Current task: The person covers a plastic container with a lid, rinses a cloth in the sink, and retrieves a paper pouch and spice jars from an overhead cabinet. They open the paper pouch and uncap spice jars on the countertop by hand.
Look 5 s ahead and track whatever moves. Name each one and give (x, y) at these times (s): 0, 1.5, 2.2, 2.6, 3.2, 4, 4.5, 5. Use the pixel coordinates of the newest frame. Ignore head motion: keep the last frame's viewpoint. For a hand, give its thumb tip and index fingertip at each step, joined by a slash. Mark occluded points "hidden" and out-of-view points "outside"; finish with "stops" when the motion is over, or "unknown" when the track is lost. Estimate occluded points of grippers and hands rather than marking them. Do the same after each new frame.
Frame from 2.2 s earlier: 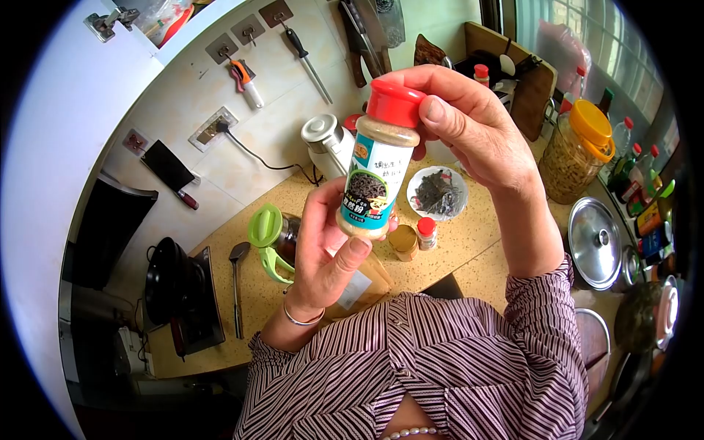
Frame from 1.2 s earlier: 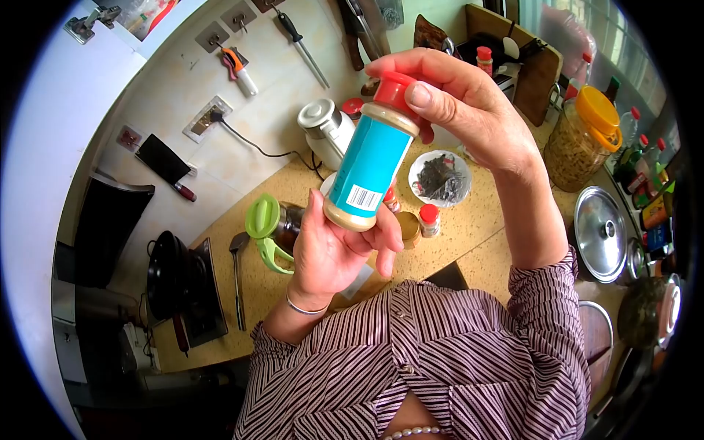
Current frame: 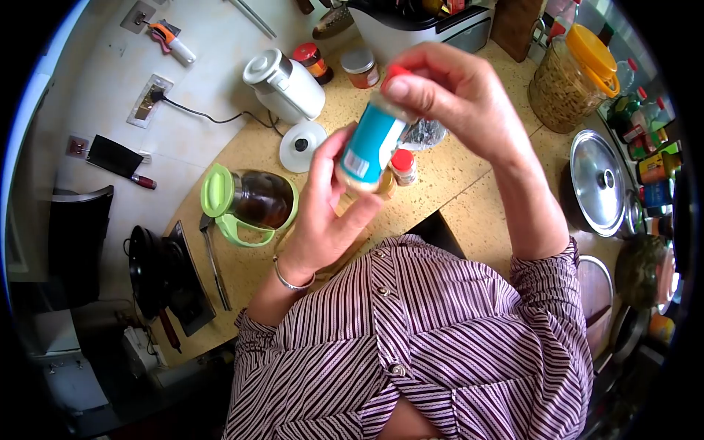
spice jar with teal label: (373, 143) (359, 209) (363, 210) (340, 189) (335, 205) (339, 199) (352, 217) (359, 227)
red flip-top jar cap: (398, 84) (387, 183) (396, 194) (358, 152) (329, 172) (352, 118) (381, 136) (398, 142)
left hand: (372, 196)/(346, 130) (384, 231)/(368, 169) (385, 229)/(367, 171) (364, 201)/(334, 148) (358, 234)/(345, 172) (358, 241)/(343, 173) (368, 262)/(354, 180) (375, 265)/(364, 189)
right hand: (391, 84)/(391, 76) (369, 128)/(361, 144) (414, 194)/(380, 146) (345, 190)/(370, 131) (348, 220)/(299, 148) (398, 139)/(334, 103) (415, 137)/(366, 94) (428, 143)/(378, 94)

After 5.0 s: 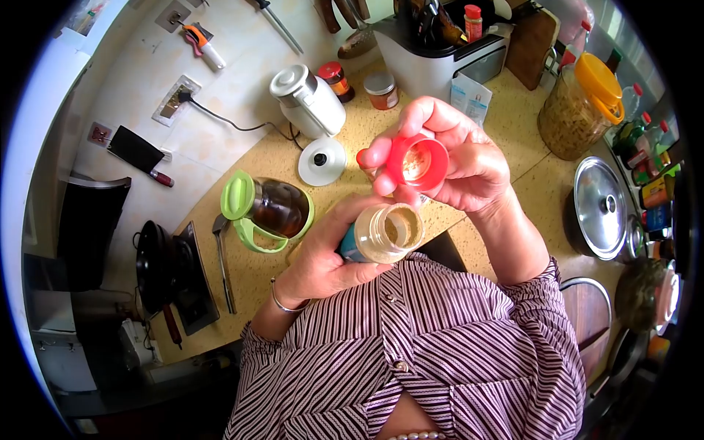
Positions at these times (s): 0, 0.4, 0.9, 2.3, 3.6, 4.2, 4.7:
spice jar with teal label: (377, 235) (375, 246) (368, 256) (350, 222) (341, 213) stops
red flip-top jar cap: (418, 163) (425, 166) (429, 184) (382, 177) (352, 180) (347, 188) (349, 191)
left hand: (388, 271)/(384, 202) (388, 262)/(385, 203) (384, 271)/(383, 217) (372, 250)/(358, 189) (374, 230)/(332, 158) (355, 229)/(337, 166) (370, 239)/(343, 170)
right hand: (443, 165)/(405, 122) (452, 164)/(410, 124) (468, 186)/(425, 137) (421, 198)/(375, 136) (358, 222)/(360, 158) (368, 208)/(353, 164) (353, 225)/(345, 173)

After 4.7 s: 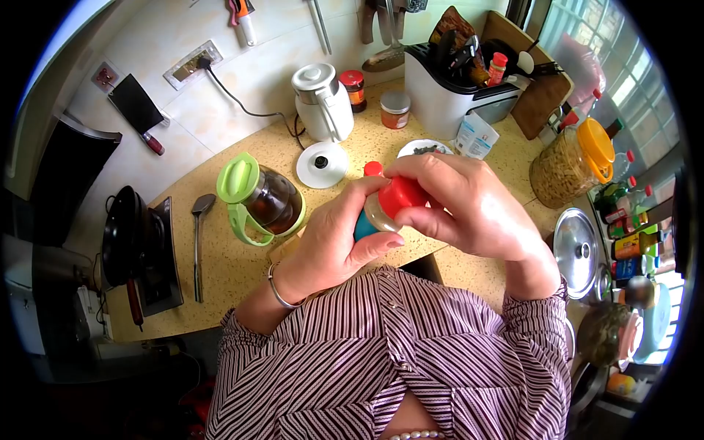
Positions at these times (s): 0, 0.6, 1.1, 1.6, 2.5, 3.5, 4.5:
spice jar with teal label: (376, 217) (374, 215) (376, 216) (378, 219) (385, 205) (435, 209) (435, 209)
red flip-top jar cap: (401, 196) (398, 196) (400, 197) (401, 199) (409, 189) (443, 200) (446, 199)
left hand: (405, 245)/(389, 176) (403, 236)/(381, 170) (406, 236)/(392, 175) (406, 243)/(393, 175) (415, 253)/(373, 138) (296, 269)/(285, 243) (305, 270)/(286, 249)
right hand: (400, 229)/(400, 179) (394, 229)/(409, 181) (396, 224)/(411, 181) (406, 234)/(413, 178) (396, 219)/(411, 172) (438, 209)/(446, 188) (461, 212)/(462, 178)

